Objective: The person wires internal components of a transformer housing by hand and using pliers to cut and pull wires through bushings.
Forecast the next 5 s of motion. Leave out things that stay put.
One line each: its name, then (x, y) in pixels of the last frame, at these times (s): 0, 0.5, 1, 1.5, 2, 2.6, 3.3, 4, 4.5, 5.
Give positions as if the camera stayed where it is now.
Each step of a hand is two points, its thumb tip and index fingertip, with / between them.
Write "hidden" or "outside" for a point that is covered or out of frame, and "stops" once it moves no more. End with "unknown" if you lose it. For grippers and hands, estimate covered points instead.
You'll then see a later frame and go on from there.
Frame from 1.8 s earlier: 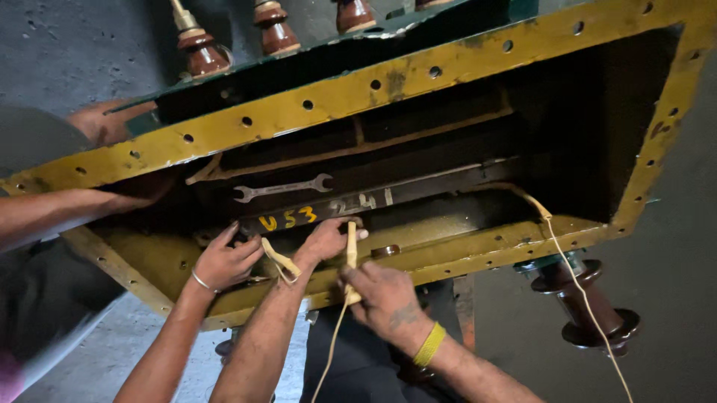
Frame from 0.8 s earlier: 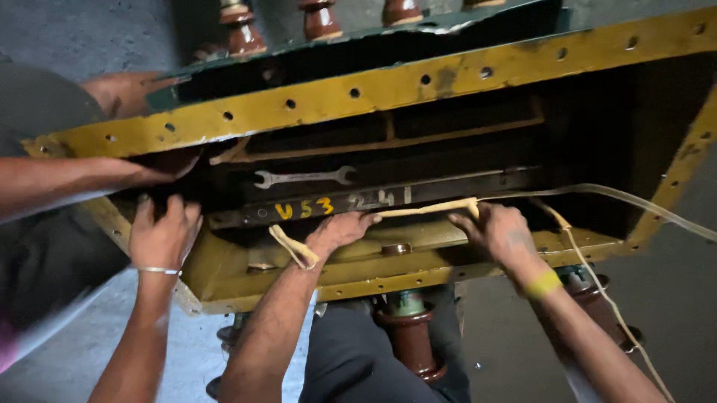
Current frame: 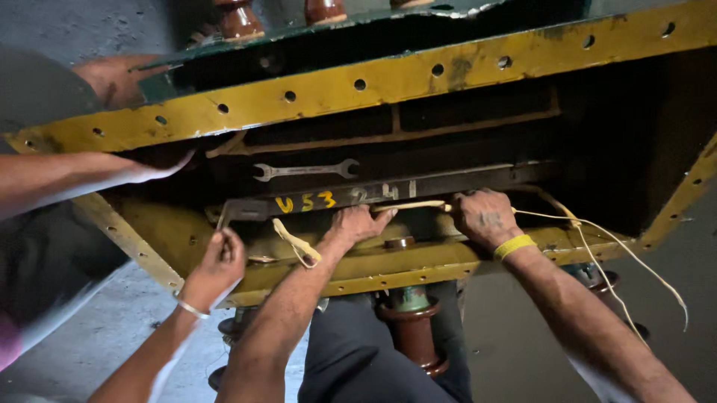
tan paper insulation sleeve: (421, 205) (421, 204) (416, 212) (411, 215) (427, 203) (415, 210) (443, 180) (456, 189) (428, 182) (410, 188)
paper-wrapped lead wire: (549, 216) (566, 227) (448, 255) (451, 302) (478, 307) (471, 317) (499, 281) (493, 261) (479, 256) (474, 266)
left hand: (395, 213)/(368, 195) (389, 209)/(360, 190) (391, 205)/(363, 201) (389, 208)/(388, 192) (393, 205)/(383, 200) (380, 203)/(381, 191) (411, 204)/(393, 185) (417, 174)/(415, 155) (404, 172)/(421, 154) (414, 176)/(420, 158)
right hand: (457, 209)/(463, 208) (439, 214)/(434, 206) (415, 223)/(423, 226) (407, 215)/(418, 218) (419, 212)/(431, 216) (411, 226)/(411, 224) (434, 191)/(450, 195) (450, 200)/(457, 186) (429, 201)/(442, 192) (415, 208)/(426, 201)

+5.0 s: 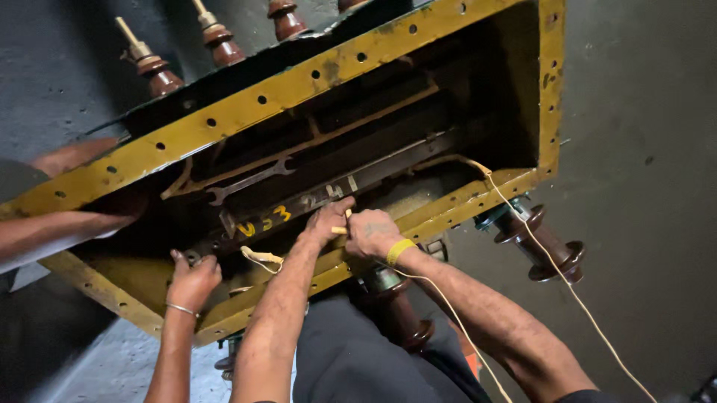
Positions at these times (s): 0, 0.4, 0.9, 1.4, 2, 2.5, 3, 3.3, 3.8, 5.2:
tan paper insulation sleeve: (341, 231) (346, 219) (418, 242) (422, 284) (450, 289) (392, 307) (389, 298) (384, 290) (388, 288) (381, 285)
paper-wrapped lead wire: (426, 280) (420, 285) (396, 223) (413, 284) (409, 293) (411, 343) stops
paper-wrapped lead wire: (263, 259) (263, 259) (263, 259) (263, 259) (263, 259) (258, 235) (264, 235) (273, 217) (252, 253) (225, 355)
left hand: (349, 220)/(351, 204) (362, 208)/(360, 189) (359, 209)/(366, 183) (355, 225)/(368, 208) (343, 231)/(340, 213) (279, 230)/(273, 228) (269, 258)/(245, 248) (277, 226)/(266, 217) (250, 255)/(250, 254) outside/(206, 402)
right hand: (350, 246)/(359, 236) (352, 228)/(363, 221) (404, 253)/(409, 213) (403, 287)/(397, 264) (420, 286)/(426, 265) (383, 311)/(383, 301) (383, 303)/(380, 293) (382, 297)/(377, 287) (389, 298)/(381, 284) (384, 294)/(377, 277)

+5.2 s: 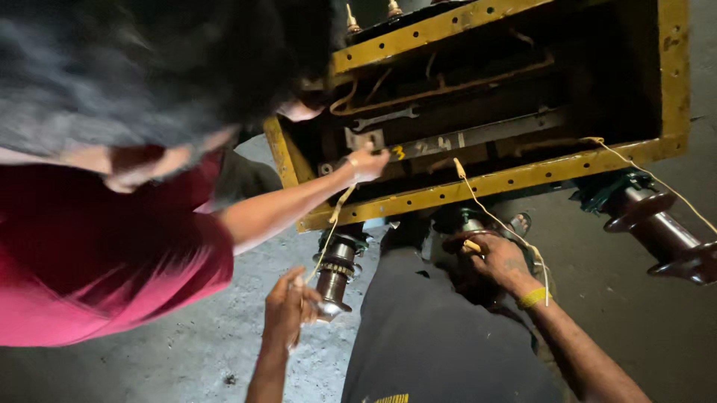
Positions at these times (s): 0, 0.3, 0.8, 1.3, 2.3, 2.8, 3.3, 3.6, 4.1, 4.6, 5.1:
tan paper insulation sleeve: (472, 246) (473, 247) (483, 256) (595, 353) (647, 358) outside outside outside outside outside outside
paper-wrapped lead wire: (328, 238) (317, 260) (303, 174) stops
left hand: (296, 277)/(302, 268) (296, 296)/(305, 303) (291, 295)/(297, 300) (288, 272)/(283, 277) (340, 312)/(304, 291) outside outside outside outside outside outside
right hand: (473, 256)/(471, 238) (472, 256)/(472, 241) (479, 268)/(480, 251) (579, 349)/(589, 344) (627, 346)/(632, 341) (714, 303)/outside outside outside outside outside outside

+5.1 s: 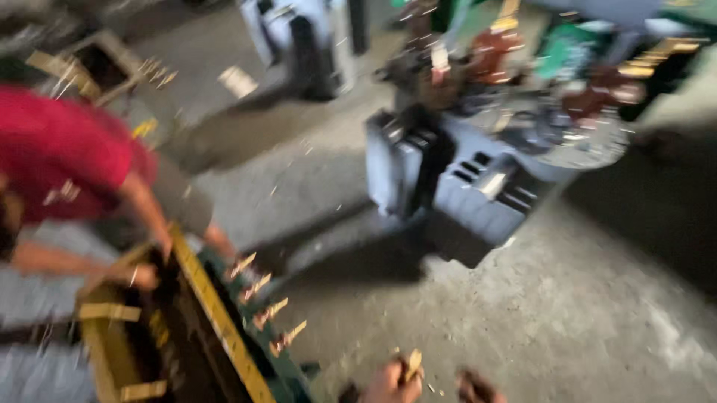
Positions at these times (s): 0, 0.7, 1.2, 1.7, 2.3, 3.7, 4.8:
red-handled pliers: hidden (328, 32) hidden hidden (288, 191) (183, 330) outside
tan paper insulation sleeve: (412, 364) (358, 265) (363, 240) (346, 126) (304, 275) outside outside
left hand: (418, 370)/(419, 365) (359, 245)/(358, 246) (362, 234)/(358, 236) (357, 125)/(353, 128) (310, 258)/(312, 258) outside outside
right hand: (455, 358)/(457, 353) (364, 131)/(364, 127) (312, 20)/(309, 9) (320, 91)/(309, 94) (298, 194)/(289, 207) (213, 350)/(214, 341) outside

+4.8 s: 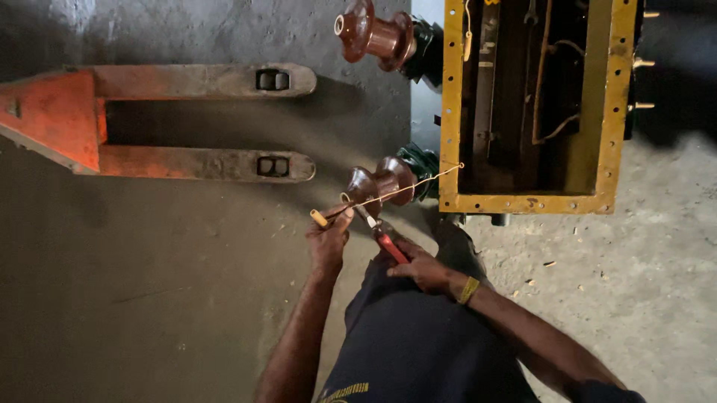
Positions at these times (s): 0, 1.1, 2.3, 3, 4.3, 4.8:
red-handled pliers: (383, 237) (369, 235) (395, 222) (407, 166) (392, 44) (389, 49)
tan paper insulation sleeve: (319, 219) (316, 225) (457, 73) (374, 29) outside outside
paper-wrapped lead wire: (467, 22) (467, 22) (467, 22) (452, 68) (446, 40) (481, 45)
paper-wrapped lead wire: (401, 190) (404, 197) (472, 170) stops
left hand: (349, 213)/(347, 207) (345, 220)/(344, 216) (489, 92)/(459, 52) (402, 20)/(400, 28) (383, 16)/(379, 17) (367, 12)/(363, 16)
right hand: (387, 273)/(380, 246) (369, 273)/(361, 255) (414, 256)/(402, 214) (391, 183)/(414, 168) (385, 64)/(397, 38) (381, 68)/(379, 63)

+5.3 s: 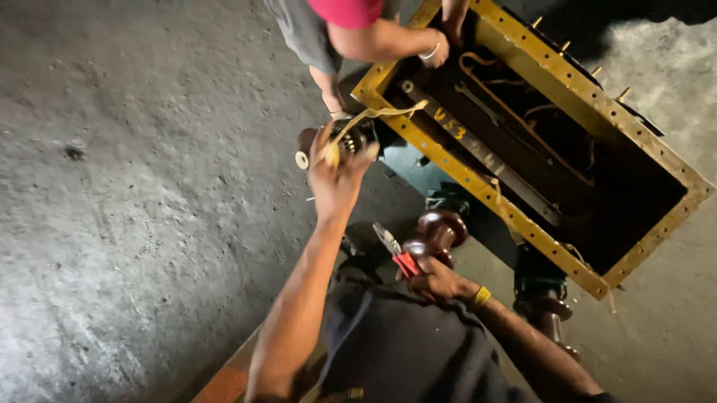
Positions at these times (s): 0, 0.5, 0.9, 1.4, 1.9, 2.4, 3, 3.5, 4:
red-handled pliers: (399, 255) (375, 230) (332, 203) (322, 185) (318, 174) (325, 204) (396, 193) (441, 180) (464, 121)
tan paper insulation sleeve: (332, 156) (257, 159) (261, 199) (268, 194) (268, 183) (227, 201) (361, 167) (404, 143) (386, 121)
paper-wrapped lead wire: (361, 115) (328, 126) (335, 149) (347, 147) (356, 136) (408, 125) (408, 125) (408, 125) (415, 120)
left hand: (369, 153)/(337, 125) (270, 139)/(277, 140) (267, 179)/(275, 176) (273, 182)/(280, 185) (274, 168)/(282, 169) (227, 183)/(242, 183) (377, 171)/(380, 168) (425, 144)/(418, 160) (403, 118)/(408, 124)
right hand: (411, 288)/(400, 280) (378, 257)/(383, 229) (331, 226)/(342, 215) (322, 206)/(318, 194) (320, 206)/(316, 199) (343, 218)/(335, 206) (402, 222)/(395, 199) (443, 197)/(448, 184) (465, 152)/(470, 136)

